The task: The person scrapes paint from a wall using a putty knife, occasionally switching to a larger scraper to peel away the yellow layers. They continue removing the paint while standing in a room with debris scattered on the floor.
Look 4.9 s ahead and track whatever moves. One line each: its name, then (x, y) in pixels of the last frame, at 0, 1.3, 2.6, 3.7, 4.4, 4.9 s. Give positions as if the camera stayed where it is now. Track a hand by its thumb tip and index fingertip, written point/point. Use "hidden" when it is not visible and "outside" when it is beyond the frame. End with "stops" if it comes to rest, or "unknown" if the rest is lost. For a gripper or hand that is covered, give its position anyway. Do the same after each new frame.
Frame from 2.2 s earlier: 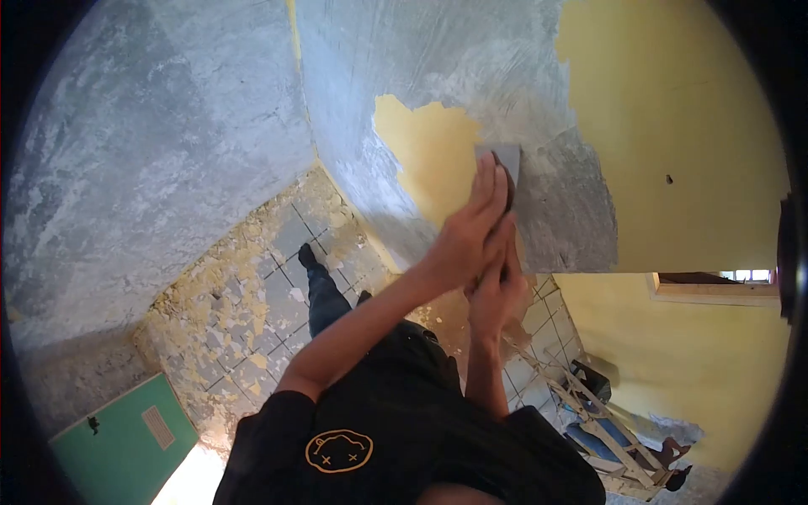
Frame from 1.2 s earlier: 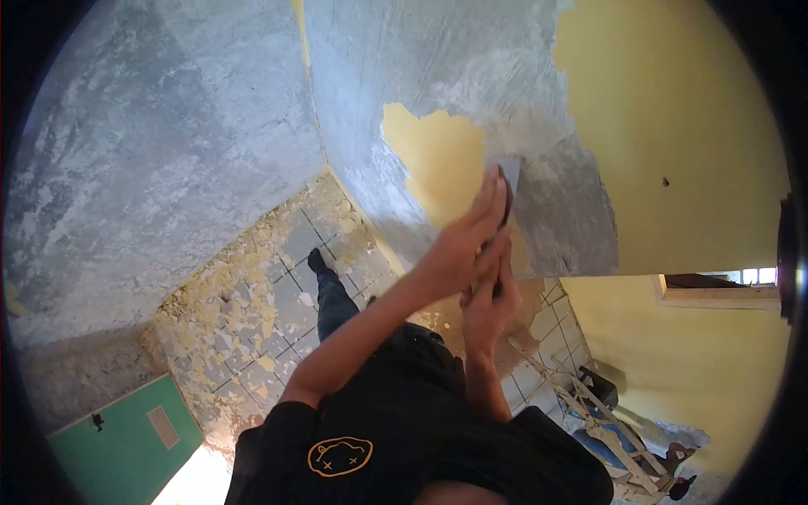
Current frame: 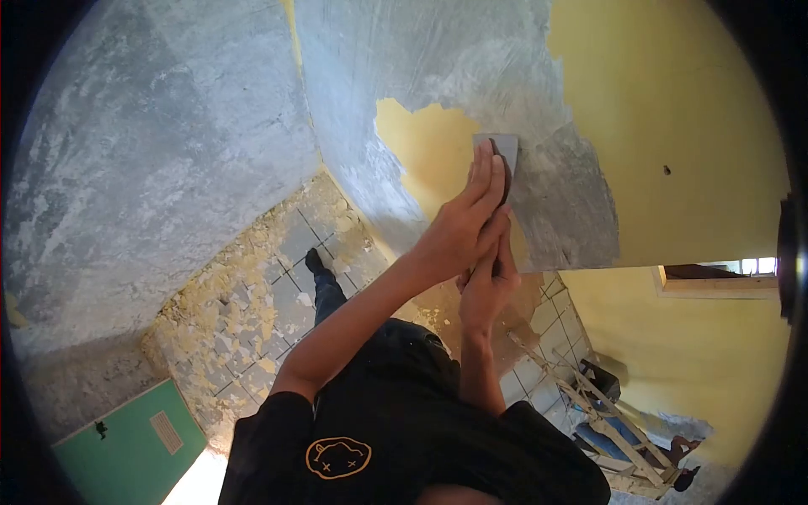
putty knife with black and yellow handle: (508, 179) (500, 157) (508, 171) (497, 158) (508, 183) (511, 205)
left hand: (506, 217)/(505, 163) (500, 187)/(493, 128) (505, 206)/(502, 149) (498, 186)/(491, 131) (506, 213)/(506, 154) (510, 227)/(510, 173)
right hand: (492, 244)/(500, 220) (491, 226)/(496, 202) (492, 231)/(498, 212) (487, 220)/(494, 197) (492, 242)/(495, 216) (498, 257)/(491, 233)

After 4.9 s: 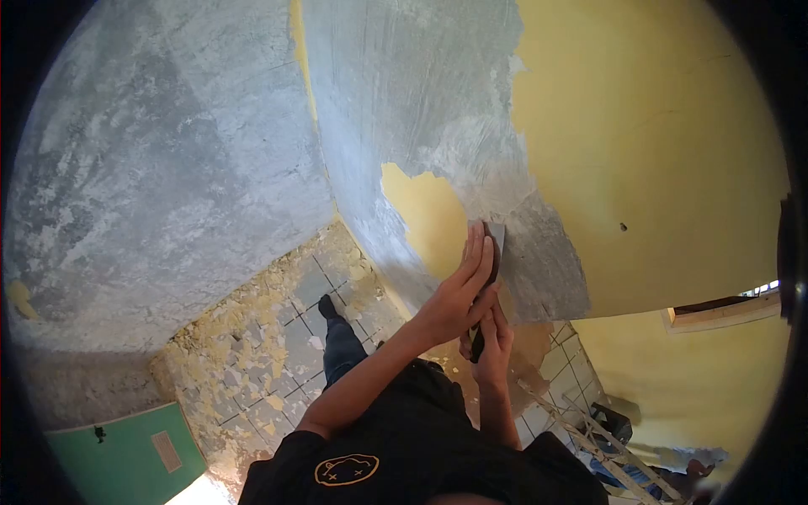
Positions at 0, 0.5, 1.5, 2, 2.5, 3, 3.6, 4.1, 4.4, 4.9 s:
putty knife with black and yellow handle: (496, 263) (497, 260) (493, 249) (487, 240) (489, 237) (495, 237) (475, 217) (485, 217) (489, 219) (471, 204)
left hand: (494, 283)/(492, 235) (494, 282)/(493, 233) (489, 276)/(487, 228) (484, 266)/(478, 215) (485, 265)/(478, 213) (488, 263)/(483, 211) (473, 244)/(461, 188) (485, 244)/(472, 188) unknown
right hand: (485, 310)/(480, 288) (489, 311)/(489, 283) (484, 301)/(485, 278) (478, 294)/(480, 270) (480, 292)/(484, 270) (483, 287)/(487, 263) (470, 279)/(477, 256) (476, 277)/(478, 253) (481, 278)/(485, 254) (470, 269)/(474, 245)

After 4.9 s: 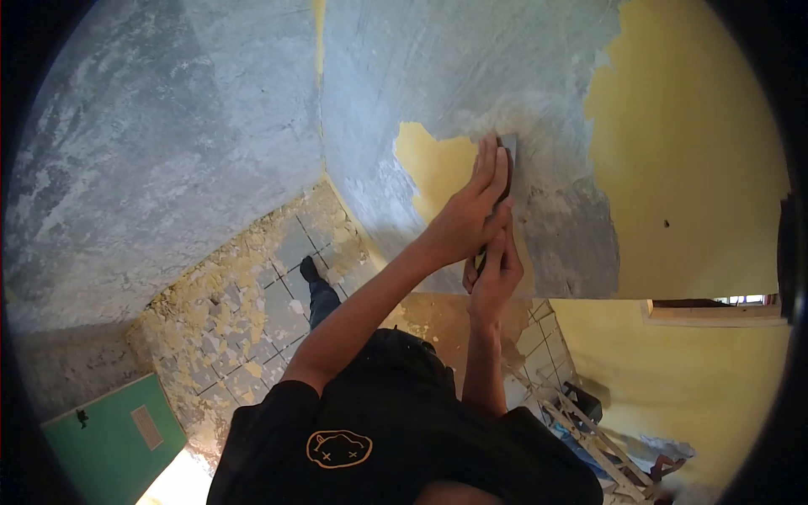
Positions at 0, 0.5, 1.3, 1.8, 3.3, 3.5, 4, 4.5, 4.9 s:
putty knife with black and yellow handle: (510, 177) (513, 182) (494, 333) (522, 351) (521, 336) (523, 333) (525, 324) (530, 330) (524, 326)
left hand: (508, 210)/(505, 156) (510, 203)/(509, 147) (400, 287)/(407, 267) (373, 308)/(380, 288) (524, 350)/(521, 317) (534, 349)/(528, 316) (531, 337)/(526, 304) (536, 338)/(532, 307) (535, 331)/(528, 299)
right hand: (502, 241)/(503, 217) (504, 236)/(505, 212) (494, 345)/(495, 325) (526, 367)/(525, 348) (516, 359)/(507, 341) (520, 358)/(511, 342) (522, 352)/(512, 336) (528, 356)/(515, 342) (524, 351)/(512, 335)

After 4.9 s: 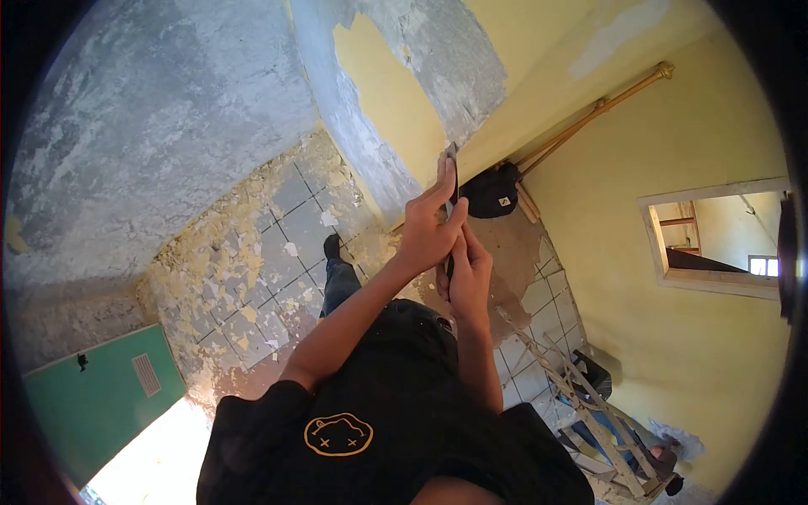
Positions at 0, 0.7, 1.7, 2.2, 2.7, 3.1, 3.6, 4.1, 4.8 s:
putty knife with black and yellow handle: (453, 198) (455, 203) (453, 193) (454, 199) (450, 202) (452, 204) (449, 196) (443, 183) (442, 182)
left hand: (465, 203)/(452, 162) (461, 211)/(448, 176) (462, 193)/(451, 155) (463, 200)/(452, 157) (460, 204)/(450, 166) (460, 199)/(450, 160) (457, 198)/(444, 160) (454, 184)/(441, 147) (453, 176)/(441, 140)
right hand: (456, 233)/(446, 217) (453, 232)/(443, 216) (454, 223)/(447, 204) (455, 229)/(443, 213) (455, 235)/(446, 217) (455, 230)/(441, 215) (454, 222)/(435, 211) (458, 211)/(441, 199) (454, 209)/(442, 194)

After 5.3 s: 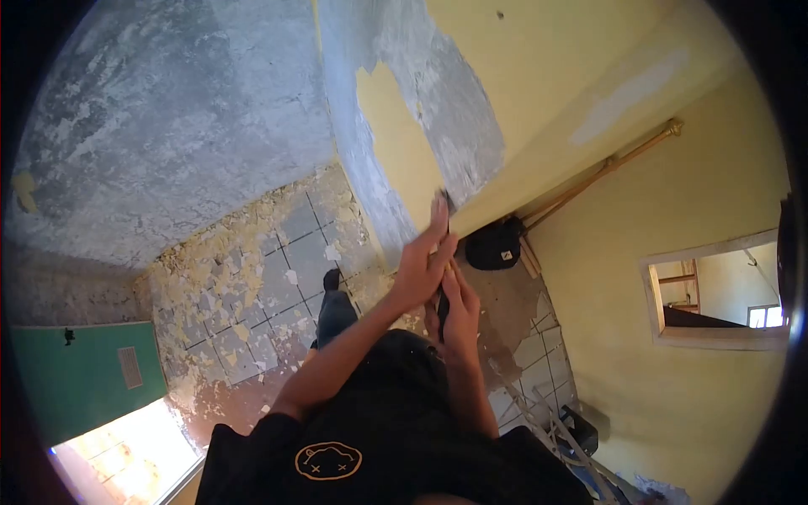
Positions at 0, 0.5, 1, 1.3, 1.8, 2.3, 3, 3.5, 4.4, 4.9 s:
putty knife with black and yellow handle: (446, 241) (449, 248) (442, 242) (446, 245) (445, 249) (444, 237) (447, 234) (446, 242) (438, 224) (439, 219)
left hand: (453, 240)/(445, 204) (454, 243)/(446, 204) (451, 234)/(443, 196) (457, 241)/(449, 201) (453, 250)/(444, 211) (455, 243)/(444, 203) (456, 235)/(446, 196) (455, 234)/(446, 199) (449, 217)/(442, 186) (450, 213)/(442, 180)
right hand: (449, 272)/(439, 254) (455, 278)/(443, 260) (450, 274)/(438, 258) (456, 273)/(443, 259) (453, 274)/(435, 263) (455, 270)/(437, 262) (457, 262)/(441, 255) (456, 270)/(440, 269) (447, 256)/(431, 244) (447, 253)/(434, 235)

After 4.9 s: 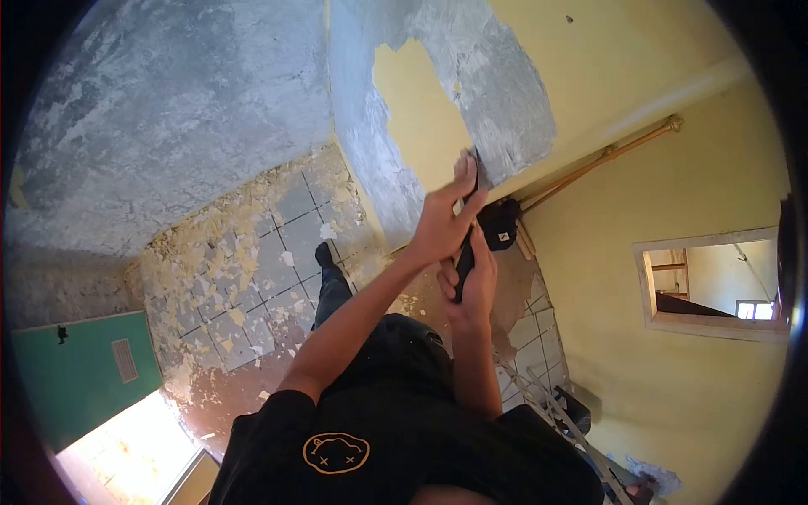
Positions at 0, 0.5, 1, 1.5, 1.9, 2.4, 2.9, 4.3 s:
putty knife with black and yellow handle: (470, 198) (468, 206) (461, 199) (449, 171) (455, 187) (457, 181) (450, 170) (451, 179)
left hand: (481, 193)/(471, 161) (481, 197)/(474, 166) (473, 190)/(465, 158) (468, 165)/(459, 150) (470, 166)/(462, 133) (471, 157)/(463, 130) (468, 153)/(462, 124) (466, 164)/(455, 140)
right hand: (480, 231)/(463, 213) (478, 235)/(460, 222) (472, 228)/(452, 218) (466, 198)/(449, 202) (470, 213)/(452, 212) (468, 210)/(452, 212) (467, 198)/(449, 203) (465, 207)/(448, 210)

